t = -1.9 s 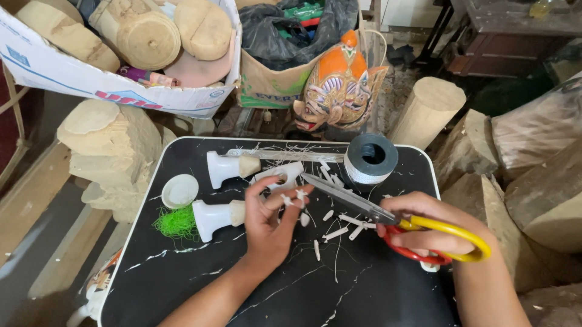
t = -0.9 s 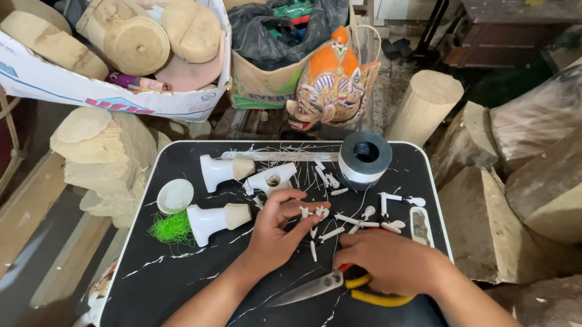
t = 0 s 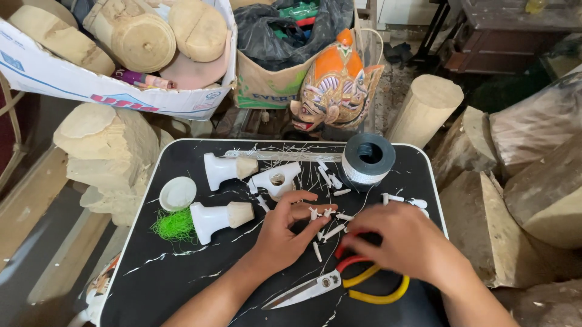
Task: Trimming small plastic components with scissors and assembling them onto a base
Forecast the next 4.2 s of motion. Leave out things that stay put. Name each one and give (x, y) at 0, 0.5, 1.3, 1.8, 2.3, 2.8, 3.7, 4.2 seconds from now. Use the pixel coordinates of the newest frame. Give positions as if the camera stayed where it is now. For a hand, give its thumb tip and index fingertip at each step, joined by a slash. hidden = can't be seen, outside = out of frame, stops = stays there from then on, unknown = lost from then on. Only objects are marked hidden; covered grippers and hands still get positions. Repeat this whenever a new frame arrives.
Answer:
small white jointed plastic limb: (314, 213) (313, 213) (316, 214) (315, 214) (309, 210) (313, 212) (282, 204) (288, 206)
left hand: (326, 221)/(316, 199) (325, 220)/(317, 199) (324, 223)/(317, 197) (325, 218)/(317, 198) (323, 215)/(313, 199) (322, 219)/(314, 195) (286, 205)/(291, 186) (293, 207)/(298, 186)
right hand: (345, 242)/(349, 236) (334, 218)/(333, 209) (321, 220)/(325, 219) (373, 181)/(373, 186) (351, 194)/(337, 180) (324, 219)/(326, 204) (328, 233)/(334, 232) (304, 245)/(314, 239)

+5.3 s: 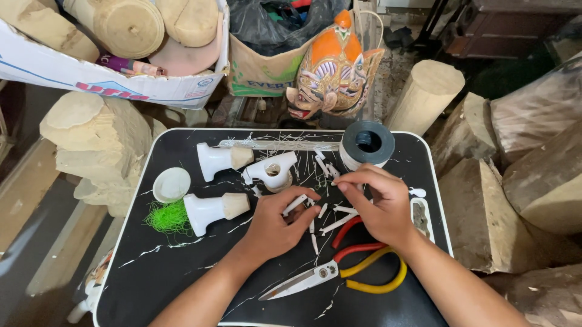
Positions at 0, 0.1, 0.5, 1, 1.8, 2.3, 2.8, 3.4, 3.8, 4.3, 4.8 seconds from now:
small white jointed plastic limb: (294, 205) (292, 205) (291, 205) (284, 207) (276, 208) (261, 210) (279, 211) (292, 213) stops
thin green thread: hidden hidden hidden (322, 189) (306, 198) (303, 194) (354, 176) (337, 199) hidden hidden hidden
left hand: (316, 208)/(319, 197) (311, 200)/(316, 197) (310, 198)/(308, 184) (311, 199)/(311, 192) (298, 196)/(300, 193) (273, 194)/(275, 193) (298, 203)/(297, 201) (317, 214)/(316, 197) (324, 212)/(325, 195) (318, 205)/(324, 203) (319, 210)/(320, 211)
right hand: (338, 184)/(335, 183) (342, 178)/(339, 177) (338, 180)/(336, 176) (329, 190)/(326, 184) (322, 200)/(313, 193) (330, 192)/(324, 189) (373, 164)/(372, 167) (339, 197)/(344, 195) (324, 216)/(325, 210) stops

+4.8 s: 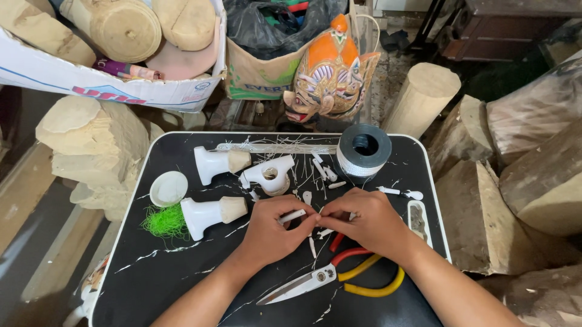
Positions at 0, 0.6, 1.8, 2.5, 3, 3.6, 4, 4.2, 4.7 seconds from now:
left hand: (317, 213)/(318, 214) (310, 201)/(313, 205) (315, 205)/(317, 203) (316, 210)/(310, 203) (309, 202)/(309, 201) (315, 209)/(316, 195) (314, 207)/(318, 203) (313, 206)/(317, 204) (310, 204)/(315, 199)

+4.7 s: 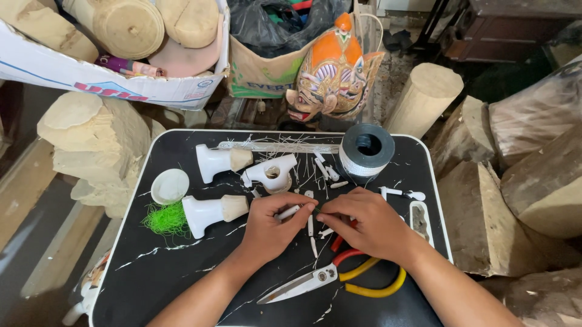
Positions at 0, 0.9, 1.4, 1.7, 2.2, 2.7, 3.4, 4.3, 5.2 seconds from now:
small white jointed plastic limb: (287, 213) (284, 209) (288, 212) (287, 212) (288, 210) (284, 207) (285, 208) (291, 212) (307, 202)
thin green thread: (316, 212) (316, 209) (317, 213) (317, 213) (319, 214) (321, 203) (319, 200) hidden (323, 202)
right hand: (321, 215)/(317, 214) (322, 216)/(317, 217) (322, 219)/(317, 220) (322, 219)/(316, 220) (320, 224)/(318, 222) (332, 205)/(328, 205) (326, 206)/(328, 182) (323, 207)/(326, 206) (328, 202)/(332, 199)

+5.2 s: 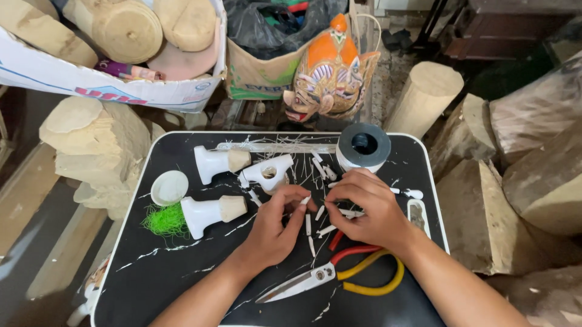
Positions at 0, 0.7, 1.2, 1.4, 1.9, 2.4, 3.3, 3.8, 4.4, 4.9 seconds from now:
small white jointed plastic limb: (303, 202) (309, 207) (310, 207) (310, 207) (308, 208) (309, 208) (290, 211) (287, 211) (287, 213) (291, 208)
left hand: (302, 206)/(309, 193) (313, 210)/(317, 195) (315, 210)/(318, 195) (314, 209)/(318, 195) (316, 210)/(320, 196) (315, 210)/(322, 196) (311, 202)/(314, 197) (309, 205)/(310, 203) (309, 207)/(311, 202) (305, 211)/(304, 188)
right hand: (323, 200)/(328, 198) (320, 203)/(323, 205) (321, 203)/(323, 204) stops

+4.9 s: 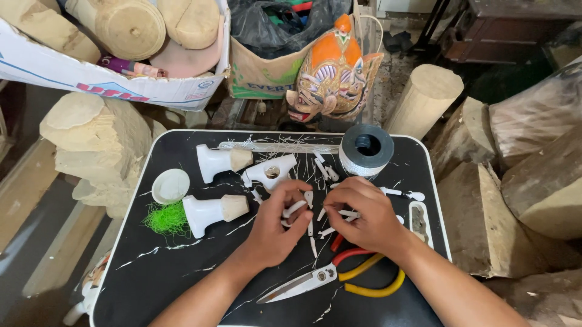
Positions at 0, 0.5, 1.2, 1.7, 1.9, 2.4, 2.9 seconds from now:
small white jointed plastic limb: (294, 208) (314, 202) stops
left hand: (308, 211)/(308, 188) (314, 208)/(319, 190) (317, 209)/(323, 192) (319, 210)/(323, 194) (319, 212)/(324, 195) (316, 208)/(315, 186) (320, 211)/(320, 193)

